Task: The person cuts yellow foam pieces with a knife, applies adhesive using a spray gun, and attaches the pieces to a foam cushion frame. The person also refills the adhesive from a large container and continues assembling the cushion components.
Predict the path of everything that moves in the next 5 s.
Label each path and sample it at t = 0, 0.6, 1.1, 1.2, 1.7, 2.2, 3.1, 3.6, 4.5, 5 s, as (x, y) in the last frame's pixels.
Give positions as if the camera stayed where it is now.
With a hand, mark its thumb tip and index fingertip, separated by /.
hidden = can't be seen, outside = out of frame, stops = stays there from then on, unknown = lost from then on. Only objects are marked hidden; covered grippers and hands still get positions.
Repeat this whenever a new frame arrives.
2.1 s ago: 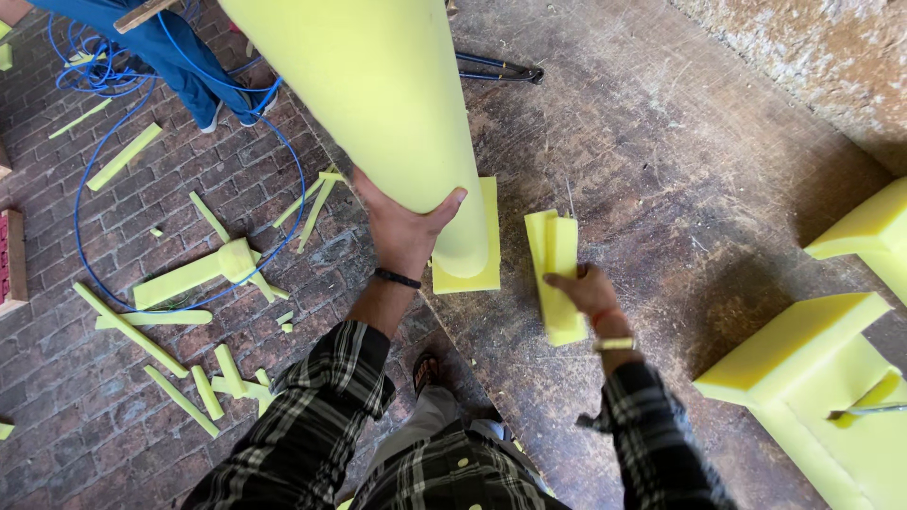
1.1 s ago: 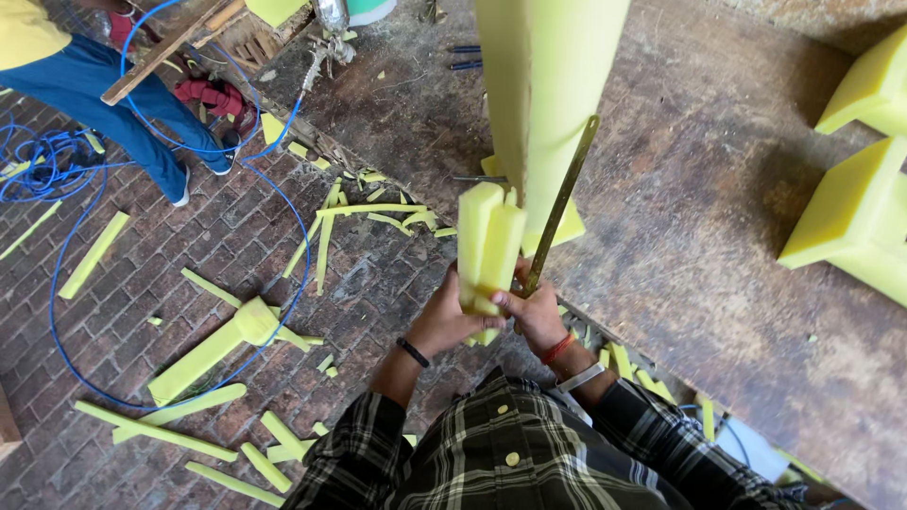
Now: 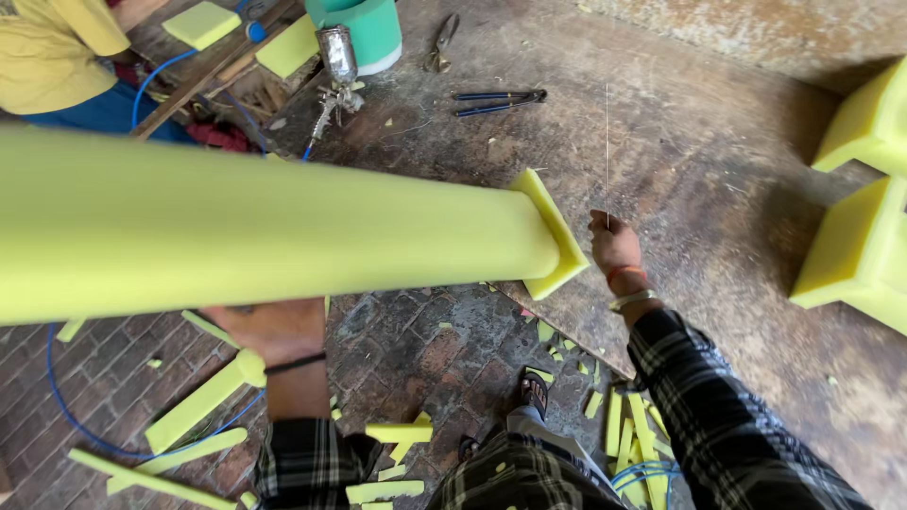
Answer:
long yellow foam-covered cushion frame: (269, 234) (340, 254) (549, 189) (555, 206) (524, 231) (539, 225) (567, 195) (550, 161) (493, 158) (409, 212)
long flat metal knife blade: (608, 156) (641, 139) outside outside (806, 441) (795, 384) (900, 229) (829, 230) (499, 176) (327, 222)
left hand: (194, 297)/(239, 227) (247, 286)/(267, 248) (442, 184)/(484, 169) (451, 193)/(480, 187) (589, 316)/(611, 254) (608, 361)/(662, 304) (554, 235)/(580, 170) (563, 143)/(539, 104) (389, 305)/(352, 286) (318, 328)/(320, 322)
right hand: (593, 212)/(586, 203) (612, 193)/(592, 191) (901, 283)/(880, 263) (842, 361)/(816, 346) (714, 434)/(707, 424) (726, 400)/(736, 378) (757, 306)/(782, 293) (763, 244)/(742, 247) (495, 246)/(493, 239) (342, 284)/(341, 278)

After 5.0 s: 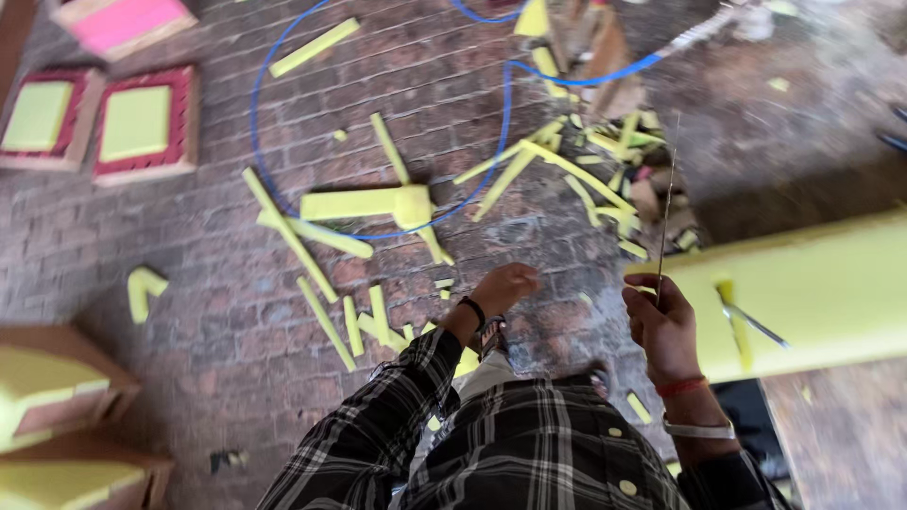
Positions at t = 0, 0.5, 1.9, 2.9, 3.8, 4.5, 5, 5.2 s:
long flat metal knife blade: (667, 213) (485, 176) (156, 382) outside (11, 349) (39, 304) (55, 282) (61, 298)
left hand: (540, 286)/(538, 273) (434, 322)/(430, 318) (190, 504)/(198, 494) outside (71, 414)/(85, 405) (101, 373)/(100, 371) (98, 356)/(95, 348) (94, 358)/(92, 350)
right hand: (628, 293)/(629, 282) (509, 250)/(506, 244) (216, 398)/(219, 396) (47, 493)/(50, 497) (50, 378)/(57, 370) (70, 345)/(80, 334) (92, 322)/(105, 310) (92, 332)/(105, 319)

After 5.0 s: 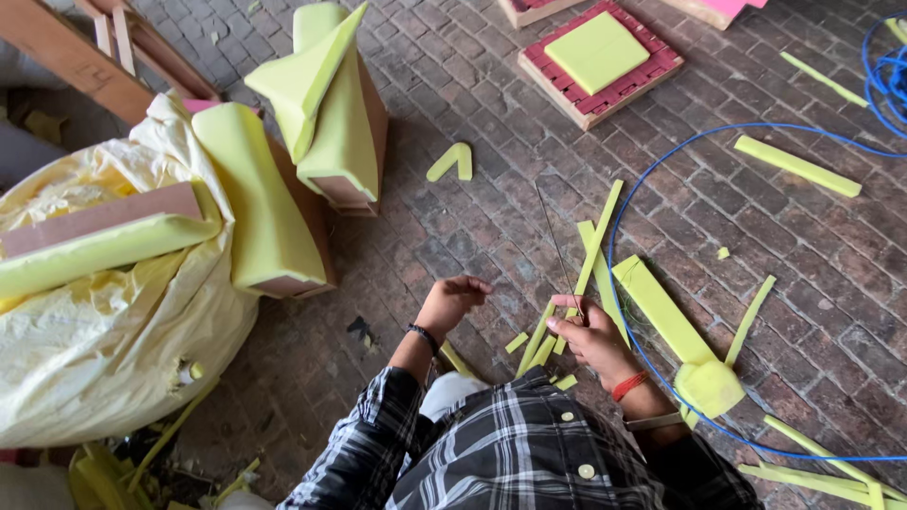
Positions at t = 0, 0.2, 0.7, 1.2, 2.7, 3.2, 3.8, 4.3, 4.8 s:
long flat metal knife blade: (558, 248) (541, 260) (633, 285) outside (646, 349) (651, 343) (690, 378) (726, 439) outside
wide yellow foam strip: (660, 309) (660, 309) (660, 309) (660, 309) (660, 309) (666, 335) (682, 321) (736, 357) outside
left hand: (479, 300)/(486, 293) (476, 298)/(484, 293) (515, 277)/(523, 276) (605, 388)/(608, 385) (590, 299)/(588, 301) (613, 280)/(613, 284) (603, 300)/(601, 303) (619, 316)/(622, 313) (741, 439)/(773, 442)
right hand: (550, 322)/(550, 305) (538, 327)/(538, 307) (590, 343)/(601, 335) outside (609, 353)/(609, 358) (626, 333)/(615, 341) (642, 349)/(643, 358) (667, 392)/(667, 404) outside

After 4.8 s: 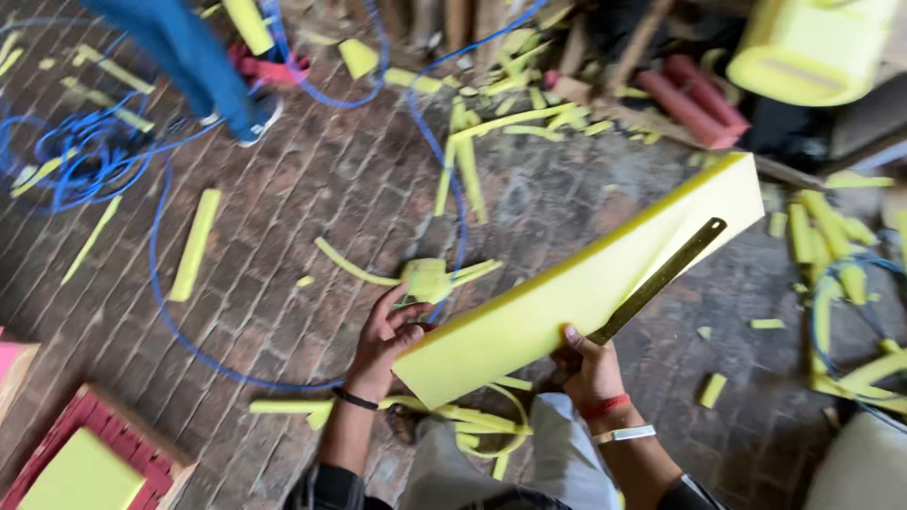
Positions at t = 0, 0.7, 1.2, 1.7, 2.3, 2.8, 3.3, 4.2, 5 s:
long flat metal knife blade: (656, 283) outside outside outside outside outside outside outside outside
wide yellow foam strip: (581, 286) outside outside outside outside outside outside outside outside
left hand: (421, 333)/(413, 294) (790, 269)/(772, 253) outside (880, 120)/(898, 75) outside outside (888, 144)/outside outside outside
right hand: (569, 325)/(571, 320) outside outside outside outside outside outside outside outside

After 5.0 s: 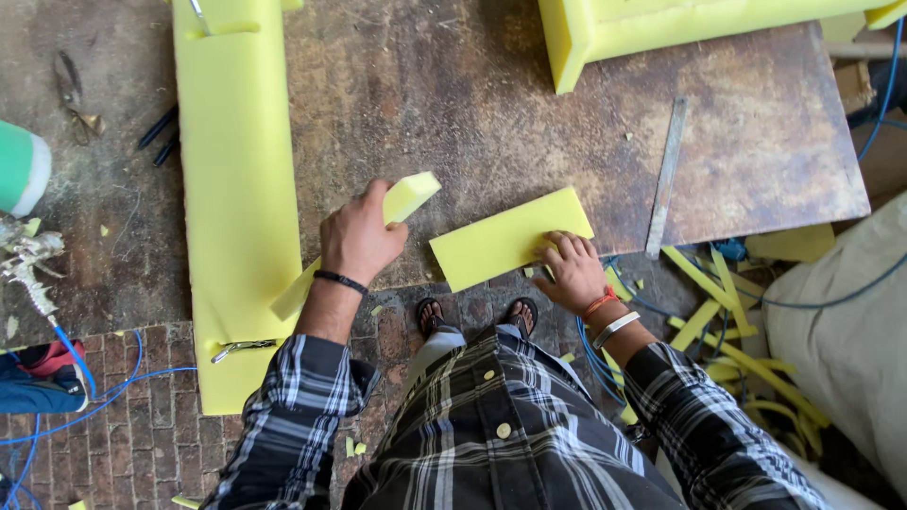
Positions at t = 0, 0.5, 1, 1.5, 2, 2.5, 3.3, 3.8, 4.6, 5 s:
wide yellow foam strip: (366, 238) (520, 221) (499, 220) (520, 236) (523, 248) (503, 245) (446, 247) (301, 352) stops
rectangular yellow foam piece: (510, 238) (528, 265) (528, 265) (528, 265) (528, 265) (505, 257) (453, 260) (309, 366) stops
metal adhesive spray gun with blue hose: (21, 255) (21, 255) (21, 255) (21, 255) (21, 255) (21, 255) (21, 255) (21, 255) outside (29, 212)
left hand: (396, 220)/(386, 186) (528, 221)/(551, 159) (444, 257)/(442, 257) (457, 265)/(451, 261) (458, 268)/(449, 256) (444, 265)/(436, 255) (408, 274)/(389, 260) (217, 456)/(217, 435) (63, 470)/(68, 456) (49, 443)/(54, 429)
right hand: (540, 277)/(540, 254) (578, 263)/(587, 252) (557, 190)/(571, 174) (587, 231)/(600, 220) (590, 242)/(600, 231) (574, 238)/(583, 229) (537, 226)/(557, 207) (247, 318)/(246, 305) (29, 266)/(54, 210) (83, 260)/(81, 227)

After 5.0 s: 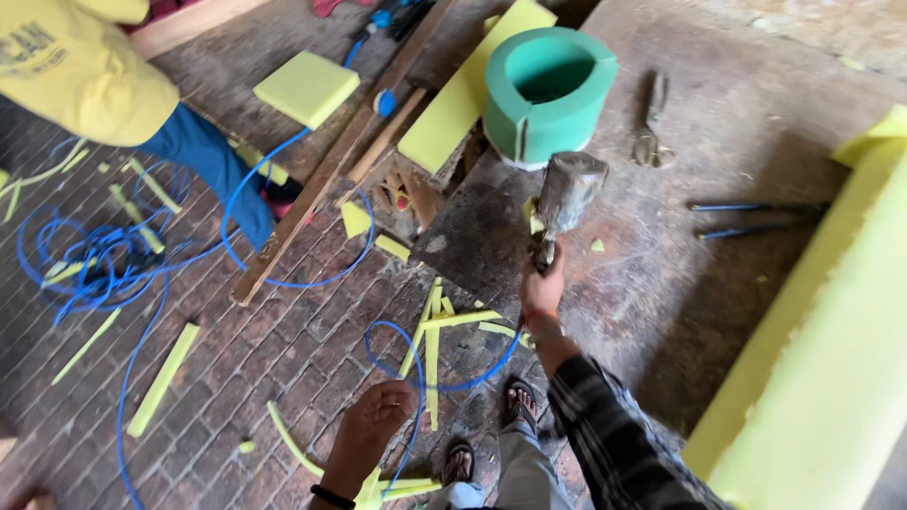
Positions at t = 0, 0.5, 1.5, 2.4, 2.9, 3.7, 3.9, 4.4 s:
metal adhesive spray gun with blue hose: (564, 210) outside outside outside outside outside outside outside
left hand: (406, 409)/(406, 390) (495, 457)/(508, 438) outside outside outside outside outside outside
right hand: (530, 260)/(553, 234) outside outside outside outside outside outside outside

